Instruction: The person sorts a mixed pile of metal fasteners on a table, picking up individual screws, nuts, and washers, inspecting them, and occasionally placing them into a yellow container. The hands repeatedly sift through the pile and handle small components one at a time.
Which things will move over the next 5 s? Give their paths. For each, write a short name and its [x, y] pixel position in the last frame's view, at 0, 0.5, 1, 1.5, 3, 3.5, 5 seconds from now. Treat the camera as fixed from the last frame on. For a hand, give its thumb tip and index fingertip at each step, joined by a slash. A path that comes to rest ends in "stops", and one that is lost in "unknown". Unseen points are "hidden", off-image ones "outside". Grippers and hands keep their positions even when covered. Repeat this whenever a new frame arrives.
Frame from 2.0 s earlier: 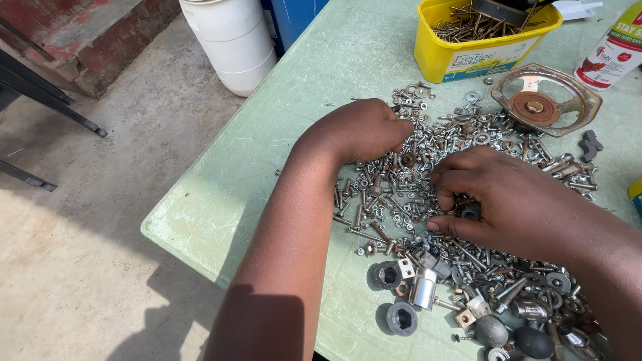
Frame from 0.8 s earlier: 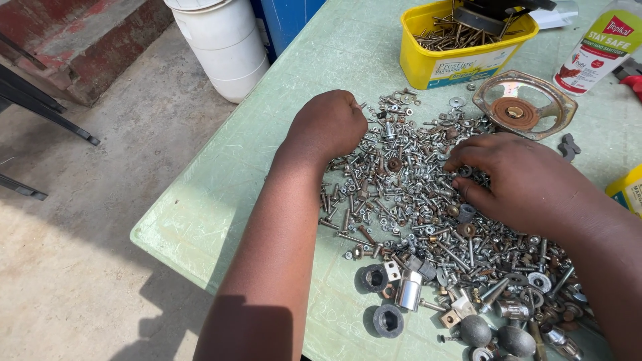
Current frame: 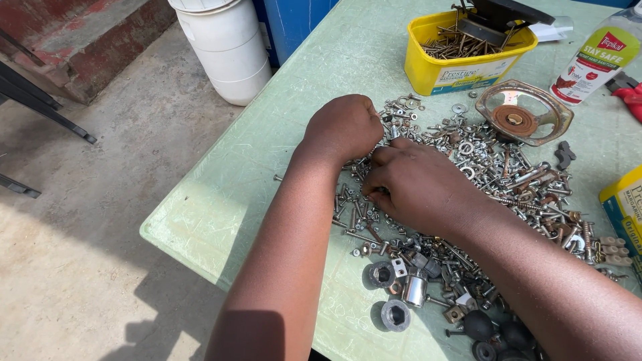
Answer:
small silver screw: [379, 113] [390, 113] [507, 169] [509, 175] [500, 186] [510, 181] [522, 183]
small silver nut: hidden hidden [529, 164] [511, 176] hidden [512, 182] [523, 182]
left hand: [372, 113]/[371, 126] [378, 115]/[381, 126] [497, 170]/[484, 180] [501, 176]/[497, 183] [489, 180]/[482, 188] [505, 183]/[499, 193] [521, 174]/[521, 182]
right hand: [371, 197]/[368, 194] [364, 196]/[371, 191] [530, 174]/[527, 158] [517, 178]/[513, 186] [497, 206]/[496, 200] [517, 191]/[520, 183] [540, 175]/[526, 197]

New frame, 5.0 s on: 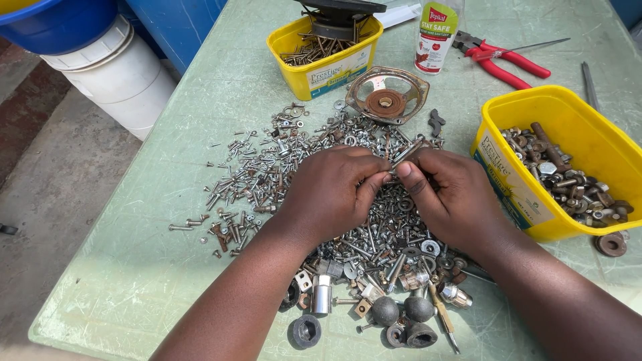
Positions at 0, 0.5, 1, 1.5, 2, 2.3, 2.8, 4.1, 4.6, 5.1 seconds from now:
small silver screw: [391, 173] [389, 173] [391, 178] [386, 171] [386, 171] [385, 170] [389, 174] [391, 168] [384, 176] [275, 140]
small silver nut: [395, 171] [393, 172] [396, 175] [406, 164] [393, 169] [391, 168] [393, 172] [397, 164] [394, 173] [379, 188]
left hand: [385, 167]/[394, 172] [384, 170]/[395, 178] [383, 174]/[396, 183] [378, 180]/[377, 191] [381, 177]/[382, 189] [379, 177]/[380, 190] [383, 180]/[386, 184] [385, 175]/[389, 175] [377, 180]/[367, 195] [273, 145]/[280, 161]
right hand: [404, 162]/[405, 183] [397, 168]/[396, 177] [393, 181]/[397, 178] [403, 171]/[404, 159] [399, 174]/[395, 159] [394, 178]/[397, 166] [396, 175]/[400, 174] [402, 166]/[422, 188] [398, 181]/[396, 170] [381, 197]/[373, 183]

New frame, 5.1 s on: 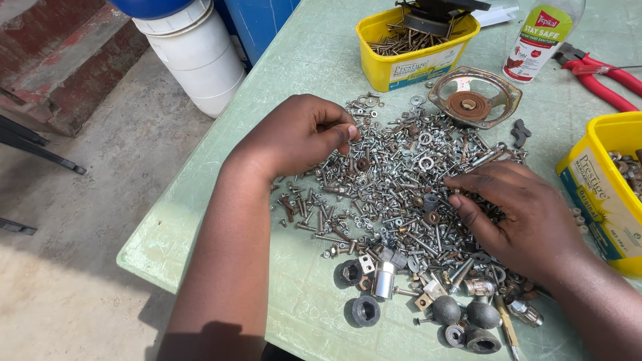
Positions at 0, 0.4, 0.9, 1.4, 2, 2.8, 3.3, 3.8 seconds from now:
small silver screw: [356, 126] [325, 149] [307, 143] [310, 152] [315, 153] [320, 154] [326, 152] [329, 152]
small silver nut: [453, 191] [409, 205] hidden hidden hidden hidden hidden hidden
shiny hex nut: hidden hidden hidden [405, 174] [405, 178] [535, 125] outside outside
left hand: [354, 131]/[355, 147] [324, 155]/[327, 155] [306, 147]/[309, 162] [313, 157]/[316, 169] [316, 160]/[319, 169] [320, 158]/[324, 166] [325, 159]/[328, 165] [329, 163]/[332, 157]
right hand: [454, 200]/[446, 184] [408, 214]/[403, 203] [388, 200]/[384, 190] [407, 183]/[394, 173] [403, 189]/[400, 179] [528, 137]/[516, 127] outside outside

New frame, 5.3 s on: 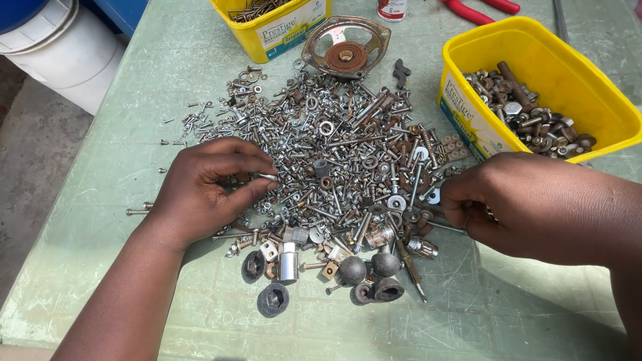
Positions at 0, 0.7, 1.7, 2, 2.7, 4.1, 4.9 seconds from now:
small silver screw: [267, 176] [373, 171] [390, 182] [386, 184] [348, 145] [280, 147] [299, 157]
left hand: [275, 185]/[276, 174] [378, 177]/[381, 172] [386, 187]/[391, 181] [380, 187]/[384, 182] [350, 151]/[349, 146] [271, 153]/[277, 158] [287, 166]/[295, 172]
right hand: [463, 220]/[471, 232] [531, 215]/[517, 221] [410, 191]/[412, 168] [396, 199]/[399, 173] [420, 184]/[407, 151] [420, 182]/[392, 187] [418, 166]/[399, 168]

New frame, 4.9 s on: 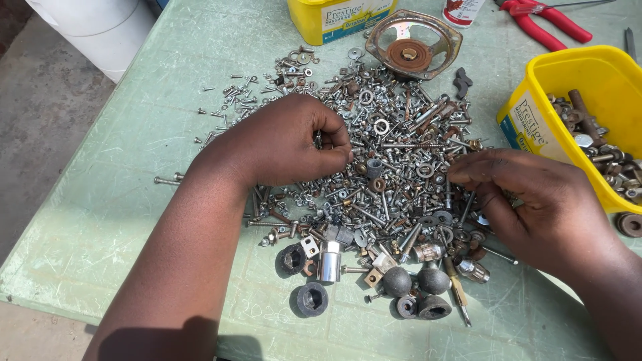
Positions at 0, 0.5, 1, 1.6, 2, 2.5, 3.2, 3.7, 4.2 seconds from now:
small silver screw: [351, 151] [370, 161] [392, 181] [354, 171] [370, 185] [371, 192] [398, 178] [409, 181] [362, 149]
left hand: [338, 159]/[343, 166] [362, 166]/[359, 174] [388, 190]/[391, 185] [349, 173]/[349, 182] [367, 194]/[371, 191] [369, 201]/[372, 195] [399, 188]/[392, 188] [413, 189]/[411, 182] [366, 156]/[362, 155]
right hand: [476, 181]/[455, 180] [486, 178]/[459, 174] [490, 179]/[463, 180] [488, 181]/[460, 181] [399, 230]/[387, 215] [383, 231]/[386, 218] [427, 181]/[426, 175] [425, 193]/[435, 162] [457, 181]/[436, 174]

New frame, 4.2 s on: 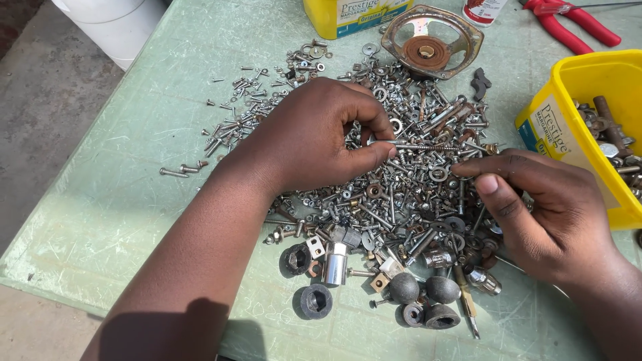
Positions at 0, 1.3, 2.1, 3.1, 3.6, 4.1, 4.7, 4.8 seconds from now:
small silver screw: [386, 142] [351, 112] [330, 104] [294, 78] [252, 58] [251, 56] [254, 66] [254, 67]
left hand: [390, 149]/[386, 149] [349, 122]/[345, 122] [330, 111]/[328, 108] [285, 84]/[300, 93] [241, 64]/[261, 80] [242, 62]/[258, 73] [256, 74]/[259, 82] [256, 74]/[257, 83]
right hand: [482, 179]/[458, 172] [408, 183]/[401, 143] [475, 185]/[438, 173] [491, 162]/[438, 176] [368, 75]/[350, 76] [316, 113]/[298, 82] [320, 113]/[305, 100] [320, 111]/[304, 99]

